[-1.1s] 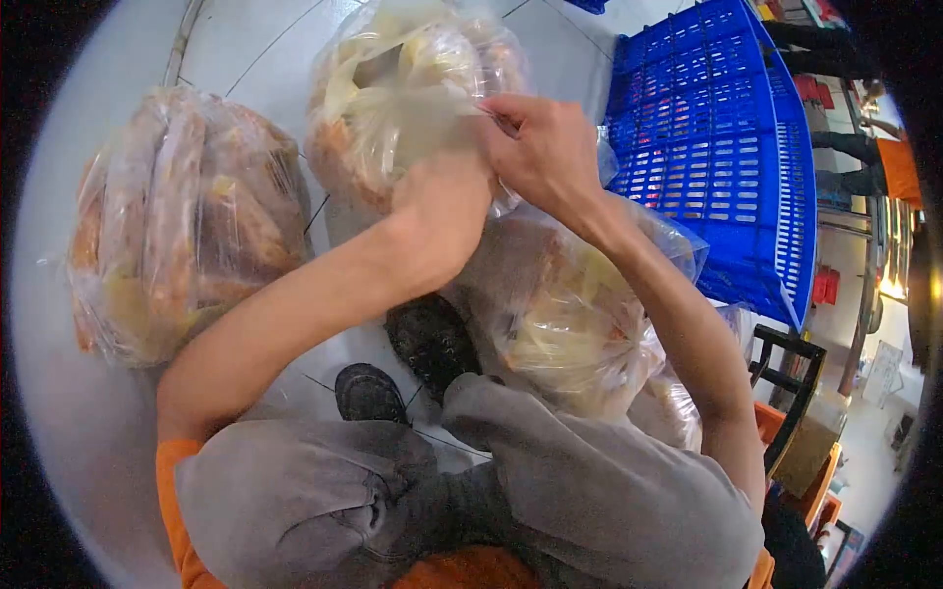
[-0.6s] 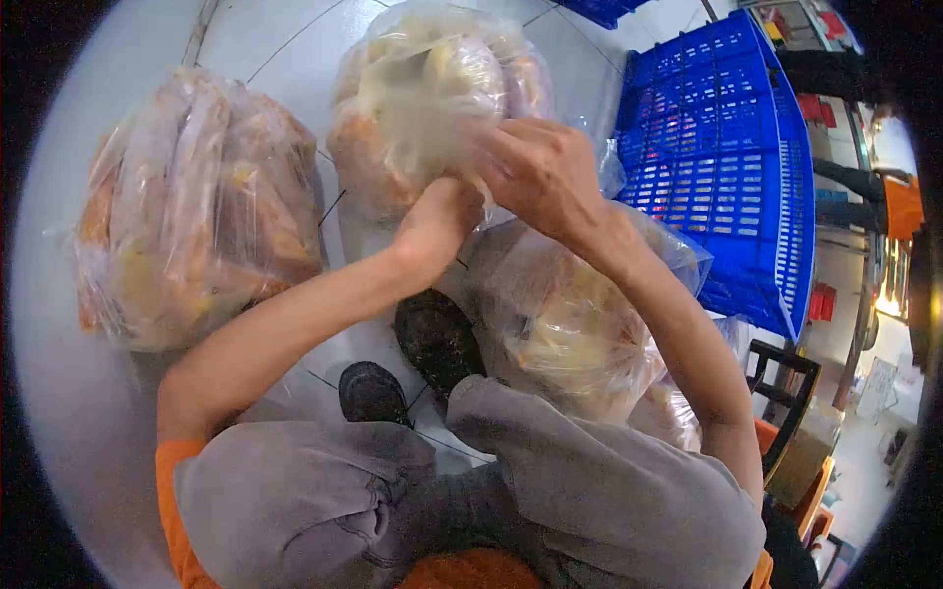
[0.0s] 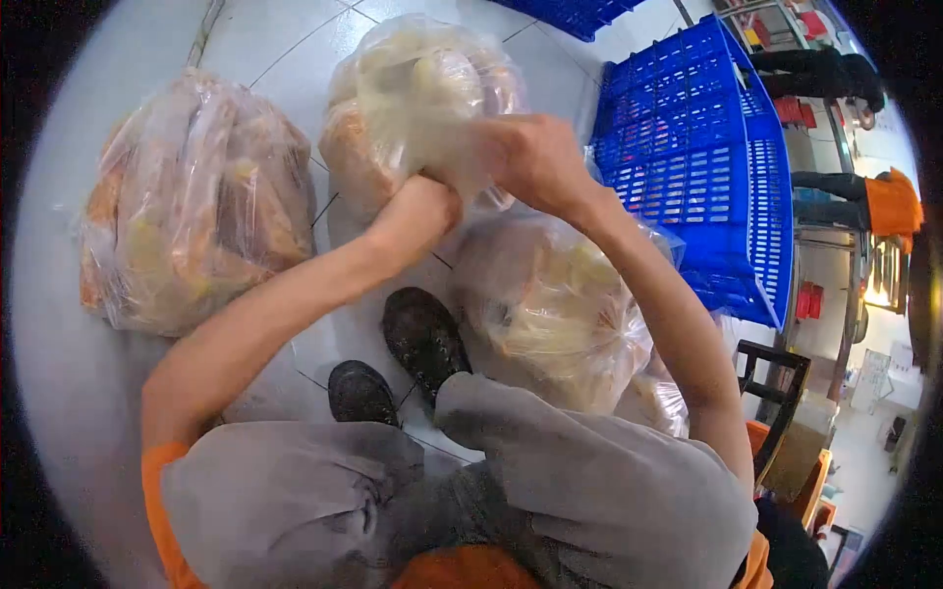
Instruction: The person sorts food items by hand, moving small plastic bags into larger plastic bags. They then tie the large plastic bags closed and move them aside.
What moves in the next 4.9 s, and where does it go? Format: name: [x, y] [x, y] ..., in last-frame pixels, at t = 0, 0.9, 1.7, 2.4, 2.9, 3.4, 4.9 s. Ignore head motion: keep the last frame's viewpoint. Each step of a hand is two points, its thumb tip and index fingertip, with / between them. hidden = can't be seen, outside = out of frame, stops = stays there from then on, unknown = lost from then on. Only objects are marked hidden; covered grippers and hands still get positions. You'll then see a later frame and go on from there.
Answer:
large clear plastic bag of yellowish food packets: [420, 110] [441, 142] [429, 112] [426, 160] [409, 148] [419, 130] [455, 122]
left hand: [426, 213]/[422, 215] [345, 185]/[378, 151] [404, 135]/[410, 87] [376, 147]/[355, 107] [360, 136]/[333, 114] [351, 167]/[355, 118] [386, 163]/[424, 72]
right hand: [482, 145]/[455, 125] [508, 126]/[489, 97] [431, 180]/[424, 160] [412, 174]/[388, 136] [445, 193]/[412, 148] [436, 205]/[438, 173] [473, 174]/[482, 133]

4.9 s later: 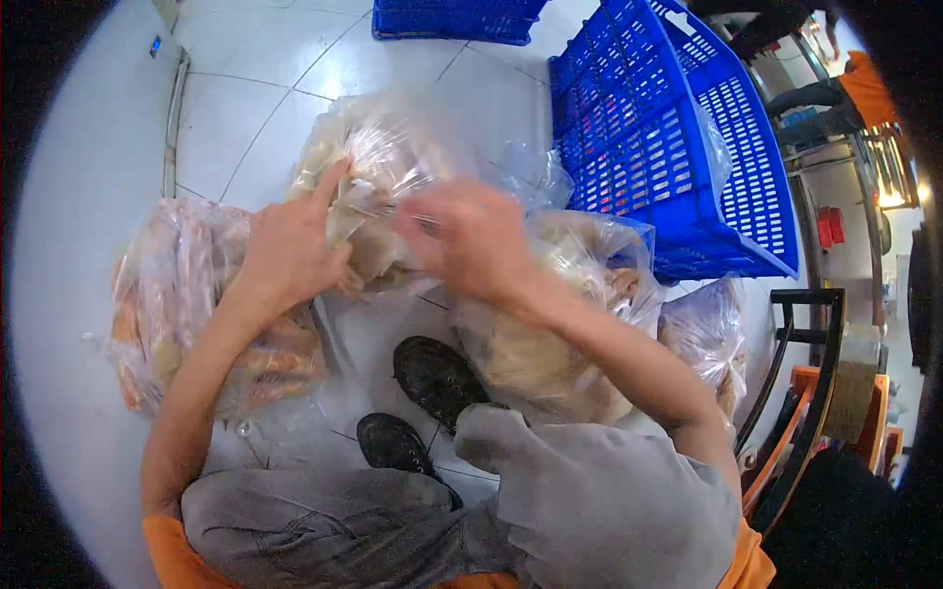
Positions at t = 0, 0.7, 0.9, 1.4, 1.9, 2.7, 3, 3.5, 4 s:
large clear plastic bag of yellowish food packets: [380, 191] [329, 236] [332, 253] [318, 254] [335, 235] [339, 230] [361, 236] [326, 227] [354, 250]
left hand: [337, 244]/[342, 155] [400, 295]/[379, 224] [421, 289]/[403, 233] [385, 321]/[383, 286] [365, 302]/[371, 241] [252, 233]/[264, 213] [325, 304]/[333, 296] [289, 280]/[342, 261] [309, 332]/[364, 302]
right hand: [406, 235]/[407, 193] [326, 148]/[325, 129] [295, 184]/[295, 171] [352, 244]/[331, 236] [405, 267]/[361, 197] [374, 321]/[353, 230] [371, 272]/[393, 241] [283, 191]/[290, 197] [341, 238]/[365, 212]

